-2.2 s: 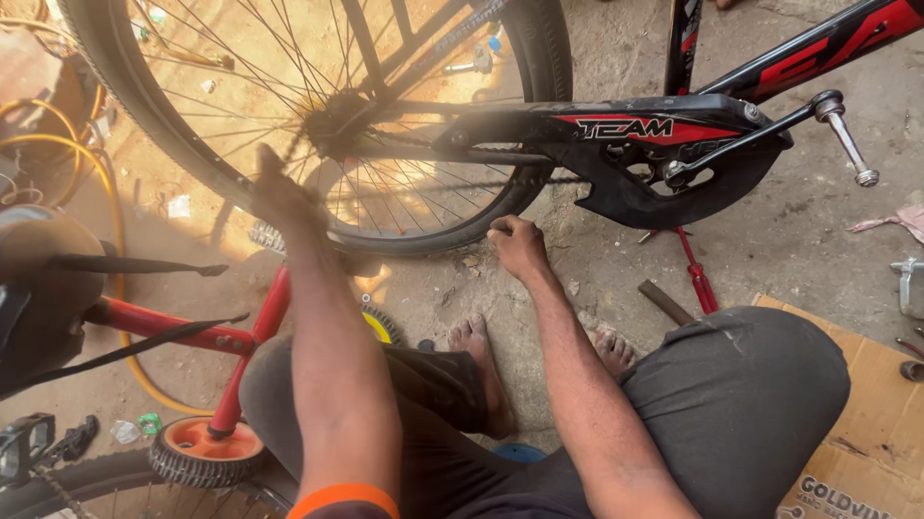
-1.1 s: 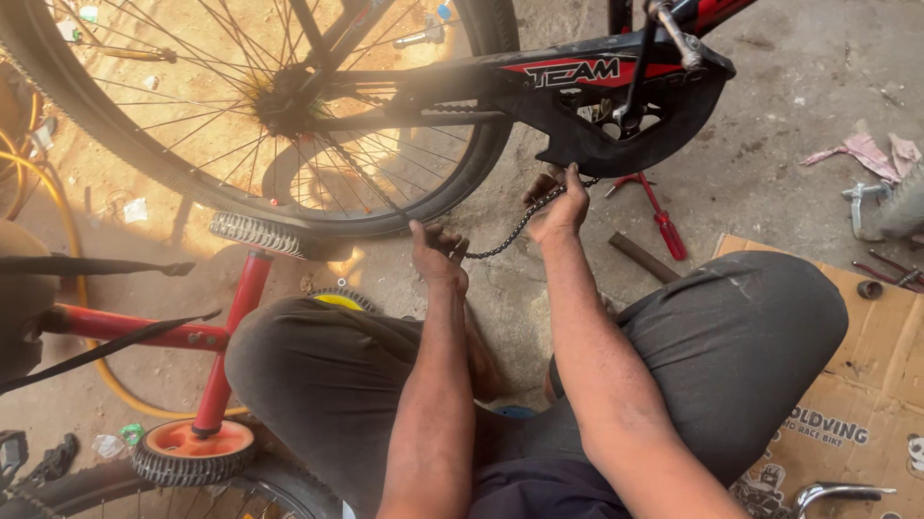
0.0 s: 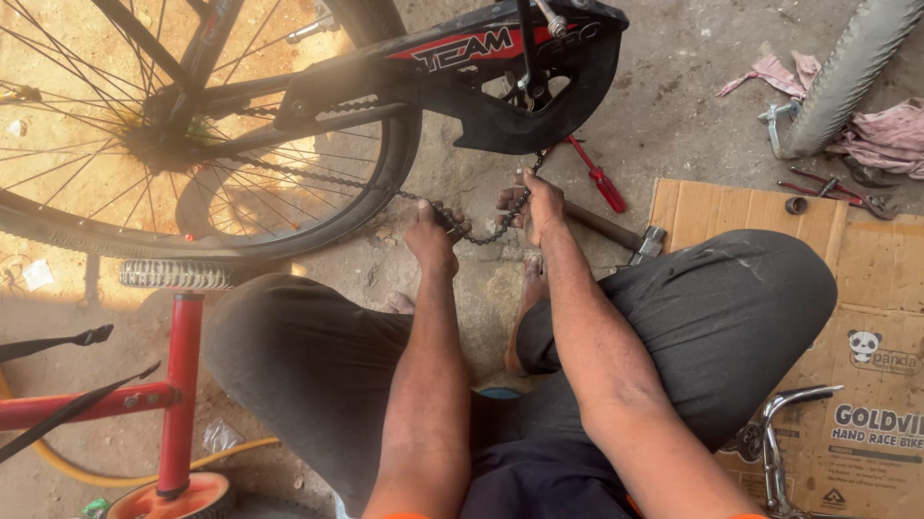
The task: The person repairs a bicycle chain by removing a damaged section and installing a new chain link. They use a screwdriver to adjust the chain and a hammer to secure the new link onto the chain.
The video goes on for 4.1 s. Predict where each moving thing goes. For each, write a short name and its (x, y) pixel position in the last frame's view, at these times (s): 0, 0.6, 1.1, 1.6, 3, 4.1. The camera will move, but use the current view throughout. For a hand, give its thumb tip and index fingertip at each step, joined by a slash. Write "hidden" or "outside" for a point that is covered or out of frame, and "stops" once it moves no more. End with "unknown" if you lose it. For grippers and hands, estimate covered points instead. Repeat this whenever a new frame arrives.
bicycle chain: (481, 241) (485, 233) (480, 233) (479, 236) (439, 172) (426, 157)
left hand: (420, 194)/(440, 200) (437, 213)/(445, 196) (444, 204)/(444, 198) (450, 200)/(449, 199) (408, 162)/(423, 156) (417, 170)/(415, 157)
right hand: (527, 159)/(510, 171) (534, 153)/(518, 164) (532, 154)/(516, 166) (523, 155)/(510, 167) (449, 182)/(448, 167) (440, 169)/(432, 156)

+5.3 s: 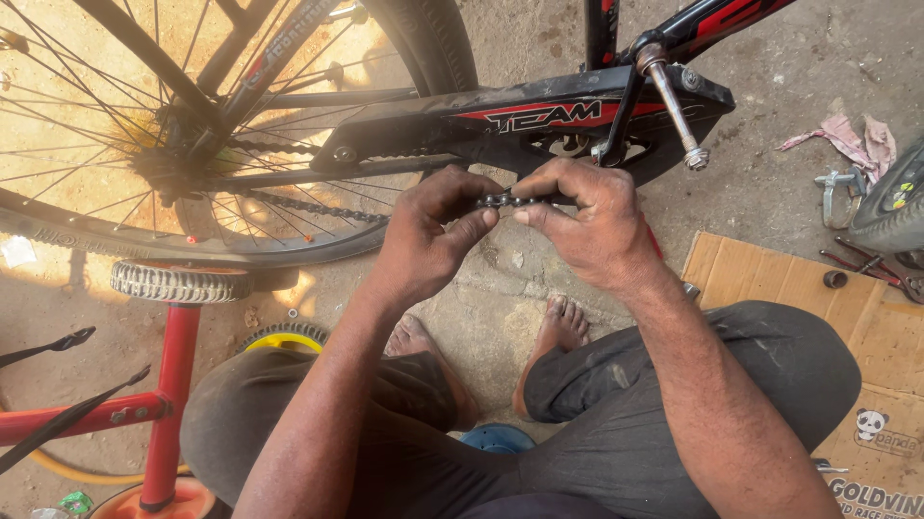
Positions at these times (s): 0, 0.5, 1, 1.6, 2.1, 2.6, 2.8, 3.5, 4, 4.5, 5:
bicycle chain: (502, 200) (507, 220) (508, 202) (500, 188) (487, 198) (481, 189) (484, 184) (465, 184) (468, 190) (475, 207) (478, 207)
left hand: (494, 216)/(497, 193) (508, 239)/(499, 207) (491, 218)/(483, 197) (488, 205)/(471, 190) (474, 208)/(453, 202) (475, 197)/(458, 194) (477, 202)/(469, 191) (456, 197)/(468, 180) (460, 209)/(467, 185) (463, 215)/(469, 199) (443, 212)/(449, 193)
right hand: (518, 214)/(520, 198) (529, 244)/(531, 221) (533, 219)/(539, 195) (526, 199)/(526, 180) (507, 202)/(507, 194) (500, 191)/(503, 183) (506, 187)/(507, 177) (479, 185)/(481, 175) (480, 195)/(484, 193) (487, 201)/(486, 175) (505, 218)/(502, 214)

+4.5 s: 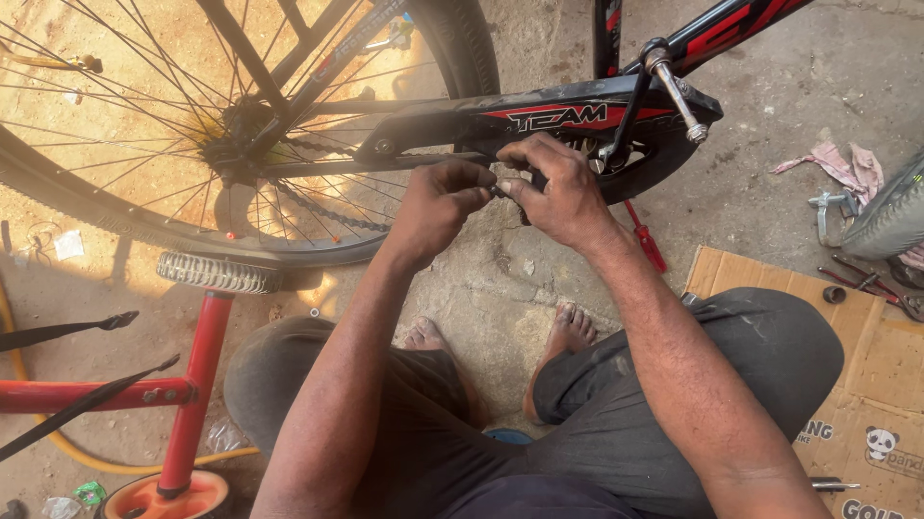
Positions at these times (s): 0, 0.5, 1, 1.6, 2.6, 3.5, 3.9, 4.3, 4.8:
bicycle chain: (495, 189) (498, 183) (499, 167) (483, 153) (501, 154) (527, 110) (515, 117) (506, 110) (474, 123)
red screwdriver: (641, 232) (641, 232) (641, 232) (641, 232) (641, 232) (646, 225) (641, 214) (736, 227) (548, 212)
left hand: (484, 195)/(489, 183) (468, 187)/(474, 170) (502, 189)/(490, 168) (477, 163)/(480, 168) (498, 163)/(491, 154) (522, 109)/(527, 93) (503, 110)/(518, 93) (485, 107)/(499, 91) (454, 113)/(470, 95)
right hand: (505, 183)/(506, 161) (521, 192)/(518, 192) (529, 154)/(528, 162) (492, 122)/(495, 127) (511, 143)/(511, 144) (632, 231)/(660, 222) (632, 220)/(630, 226) (675, 259)/(677, 257) (565, 258)/(567, 236)

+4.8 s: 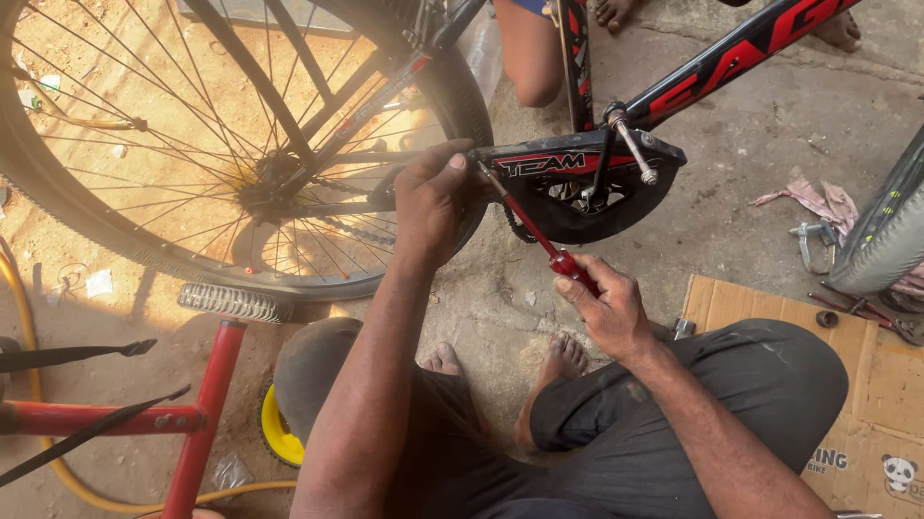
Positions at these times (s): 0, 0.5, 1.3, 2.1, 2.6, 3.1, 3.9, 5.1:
bicycle chain: (475, 164) (477, 163) (494, 194) (452, 247) (430, 238) (426, 249) (416, 251) (414, 254)
red screwdriver: (541, 239) (529, 240) (544, 250) (469, 187) (459, 182) (442, 207) (498, 272) (482, 279)
left hand: (458, 156)/(471, 142) (459, 160)/(474, 147) (481, 183)/(490, 174) (435, 253)/(413, 247) (445, 253)/(443, 240) (390, 239)/(407, 234) (365, 226)/(392, 224) (362, 231)/(392, 232)
right hand: (558, 282)/(559, 264) (559, 283)/(543, 279) (570, 277)/(558, 275) (468, 247)/(471, 226) (457, 244)/(466, 232) (446, 266)/(455, 250) (527, 305)/(533, 276) (511, 313)/(519, 287)

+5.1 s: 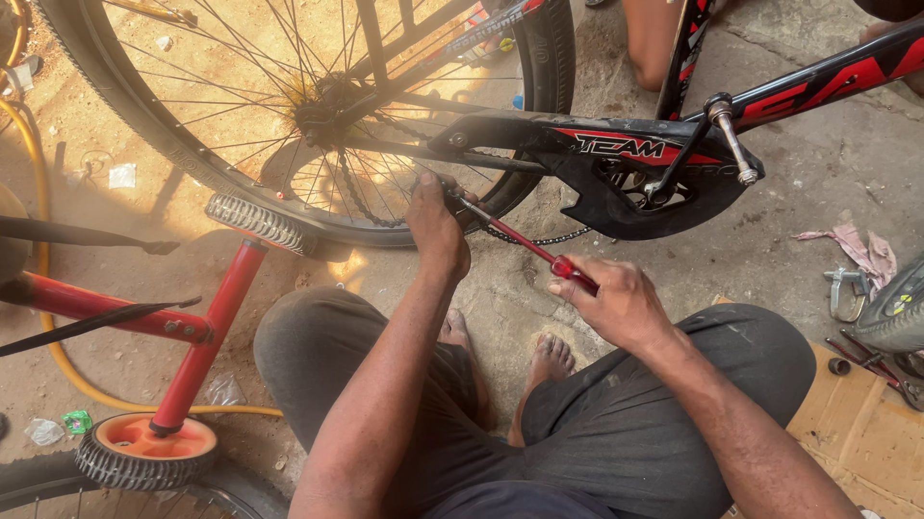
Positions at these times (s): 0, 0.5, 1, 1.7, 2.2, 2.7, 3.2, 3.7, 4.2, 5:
bicycle chain: (469, 211) (513, 215) (524, 182) (576, 201) (572, 193) (570, 190) (565, 188) (561, 188) stops
red screwdriver: (537, 249) (610, 218) (615, 186) (666, 204) (677, 193) (673, 187) (663, 189) (646, 183) (648, 188) (631, 179)
left hand: (424, 175)/(451, 184) (466, 189)/(496, 198) (519, 222)/(507, 208) (573, 213)/(568, 192) (567, 203)/(559, 183) (563, 198)/(555, 184) (555, 193)/(546, 180) (552, 194)/(543, 178) (556, 197)/(541, 192) (553, 188)/(539, 182)
right hand: (556, 290)/(568, 266) (570, 248)/(578, 234) (567, 204)/(580, 201) (589, 223)/(593, 204) (599, 210)/(598, 201) (596, 204)/(595, 194) (589, 208)/(588, 194) (582, 203)/(583, 194) (585, 199)/(588, 194) (568, 197)/(569, 195)

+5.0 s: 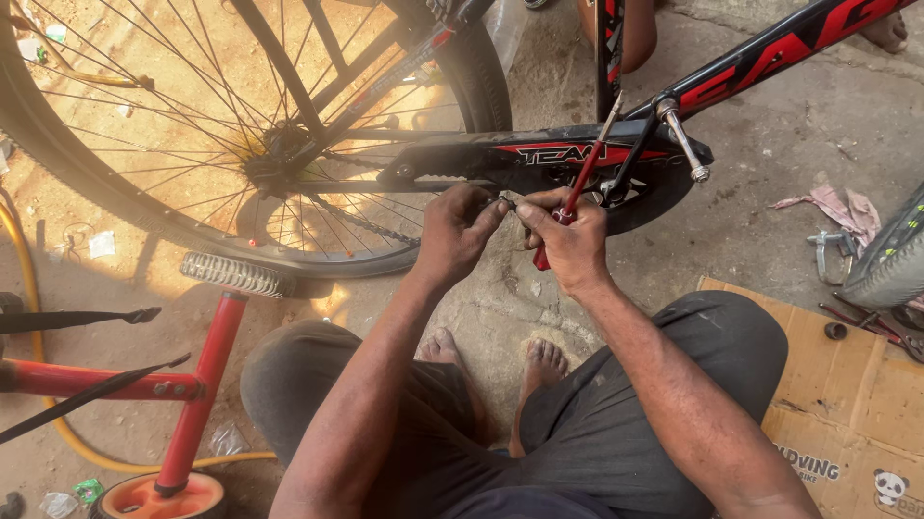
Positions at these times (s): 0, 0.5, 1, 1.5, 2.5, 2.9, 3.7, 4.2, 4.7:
bicycle chain: (508, 200) (500, 201) (490, 199) (490, 198) (502, 270) (468, 267) (483, 309) (527, 297) (532, 295)
red screwdriver: (580, 183) (548, 209) (506, 206) (507, 204) (527, 252) (494, 257) (516, 292) (552, 283) (547, 270)
left hand: (504, 204)/(491, 199) (490, 206)/(497, 200) (493, 203)/(497, 191) (490, 201)/(494, 193) (503, 273)/(512, 267) (461, 269)/(452, 268) (447, 295)/(444, 295) (504, 281)/(510, 271) (519, 300)/(513, 298)
right hand: (522, 210)/(524, 207) (509, 215)/(526, 199) (503, 201)/(516, 199) (502, 203)/(509, 201) (510, 271)/(517, 268) (471, 267)/(478, 271) (512, 312)/(532, 308) (538, 304)/(538, 305) (532, 286)/(538, 283)

